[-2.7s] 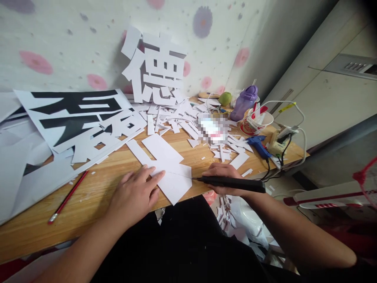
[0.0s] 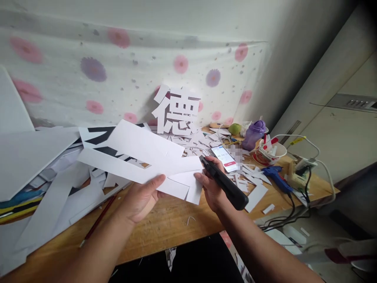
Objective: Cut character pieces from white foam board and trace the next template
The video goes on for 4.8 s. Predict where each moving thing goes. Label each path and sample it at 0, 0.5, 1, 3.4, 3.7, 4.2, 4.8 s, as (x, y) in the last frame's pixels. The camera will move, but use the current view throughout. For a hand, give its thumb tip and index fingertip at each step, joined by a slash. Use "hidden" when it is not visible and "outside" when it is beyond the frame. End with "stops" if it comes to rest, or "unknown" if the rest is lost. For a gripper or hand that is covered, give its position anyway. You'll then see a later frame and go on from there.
white foam board character piece: (147, 157) (141, 150) (145, 152) (134, 152) (132, 152) (143, 155) (148, 156)
black utility knife: (223, 182) (198, 156) (201, 162) (182, 158) (183, 171) (183, 176) (178, 169)
small white foam offcut: (190, 178) (174, 161) (175, 162) hidden hidden hidden hidden
left hand: (164, 175)/(166, 163) (154, 164)/(153, 154) (153, 165)/(156, 155) (158, 164)/(149, 153) (151, 160)/(145, 154) (148, 163)/(145, 152) (149, 164)/(148, 161)
right hand: (196, 175)/(207, 161) (178, 153)/(186, 145) (181, 154)/(189, 144) (177, 166)/(176, 167) (176, 180)/(185, 165) (180, 180)/(178, 167) (176, 168)/(169, 167)

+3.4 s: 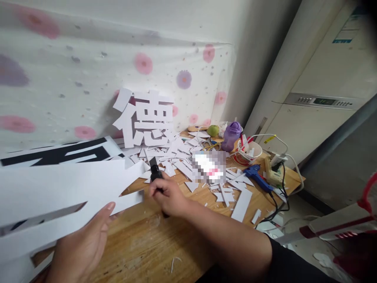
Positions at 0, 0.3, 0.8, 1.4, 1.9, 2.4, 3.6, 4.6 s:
white foam board character piece: (80, 193) (73, 195) (93, 198) (101, 198) (105, 200) (101, 200) (109, 203) (114, 207)
black utility knife: (158, 182) (157, 207) (158, 215) (149, 206) (139, 209) (145, 201) (135, 216) (141, 219)
left hand: (122, 201)/(109, 186) (107, 202)/(99, 190) (101, 210)/(98, 189) (101, 213)/(103, 205) (106, 219)/(116, 211) (104, 217)/(110, 207) (102, 222)/(106, 241) (108, 225)/(109, 246)
right hand: (152, 194)/(150, 198) (148, 225)/(159, 196) (152, 226)/(150, 202) (146, 207)/(137, 204) (141, 217)/(131, 211) (144, 209)/(140, 209) (135, 227)/(128, 223) (136, 231)/(134, 230)

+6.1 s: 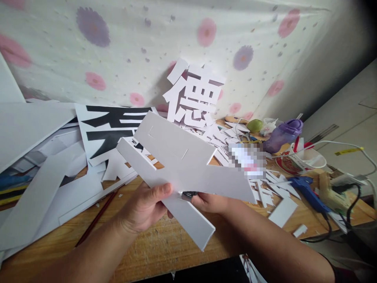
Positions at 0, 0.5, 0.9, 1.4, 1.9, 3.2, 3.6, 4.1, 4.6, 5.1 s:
white foam board character piece: (177, 164) (176, 164) (176, 162) (166, 155) (147, 148) (164, 154) (169, 157) (173, 161) (171, 159) (167, 157)
black utility knife: hidden hidden hidden (193, 180) (210, 167) (190, 176) (190, 178) (183, 187) (192, 183) (196, 184)
left hand: (173, 185)/(179, 190) (177, 186)/(183, 198) (173, 183)/(181, 191) (166, 173)/(170, 168) (166, 164)/(162, 147) (162, 167)/(159, 153) (163, 169)/(167, 156) (165, 174)/(177, 165) (164, 173)/(172, 163) (164, 169)/(167, 160)

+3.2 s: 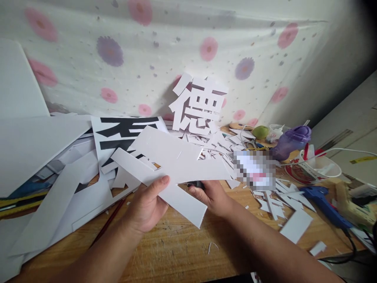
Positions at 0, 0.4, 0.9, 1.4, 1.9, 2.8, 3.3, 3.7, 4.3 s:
white foam board character piece: (171, 164) (175, 166) (179, 170) (177, 168) (174, 166) (176, 252) (171, 267) (178, 241) (179, 238)
black utility knife: (195, 185) (195, 187) (189, 196) (197, 192) (202, 193) (239, 243) (268, 271) (296, 257) (273, 248)
left hand: (169, 176)/(166, 162) (170, 178)/(174, 165) (172, 183)/(183, 174) (171, 182)/(178, 172) (171, 179)/(174, 168) outside/(175, 244) (163, 260)/(174, 229) (162, 232)/(179, 209) (176, 216)/(181, 199)
right hand: (189, 190)/(184, 183) (189, 191)/(183, 182) (189, 202)/(176, 199) (189, 195)/(185, 190) (197, 202)/(191, 195) (215, 244)/(213, 217) outside/(244, 266) (282, 251)/(265, 227) (260, 236)/(250, 214)

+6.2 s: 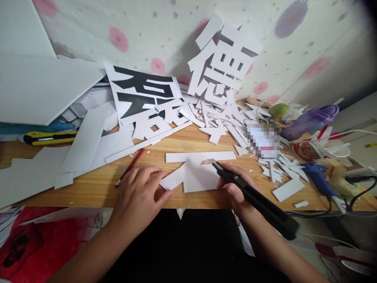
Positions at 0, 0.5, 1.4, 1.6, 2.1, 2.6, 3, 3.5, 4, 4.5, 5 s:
black utility knife: (252, 197) (247, 201) (239, 207) (239, 208) (238, 208) (235, 210) (237, 214) (240, 218) (261, 182) (249, 168) (242, 165)
left hand: (168, 186)/(165, 175) (171, 187)/(166, 183) (188, 195)/(199, 184) (188, 195)/(199, 184) (190, 195)/(199, 184) (190, 194)/(200, 183) (188, 196)/(200, 183) (184, 197)/(200, 182) (184, 197)/(201, 184) (187, 196)/(201, 187) (187, 196)/(201, 187)

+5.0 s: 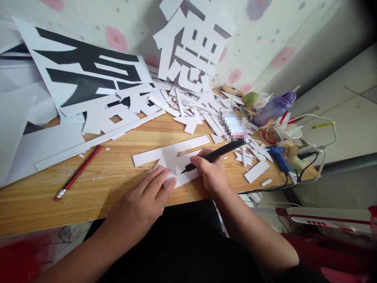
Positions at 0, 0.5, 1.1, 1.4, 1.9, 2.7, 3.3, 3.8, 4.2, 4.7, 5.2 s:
black utility knife: (215, 155) (213, 154) (215, 153) (215, 152) (218, 150) (225, 148) (231, 145) (235, 144) (235, 143) (208, 144) (205, 146)
right hand: (190, 157)/(196, 163) (189, 158)/(195, 163) (192, 156)/(198, 161) (193, 155)/(198, 161) (197, 154)/(203, 158) (206, 150)/(211, 155) unknown

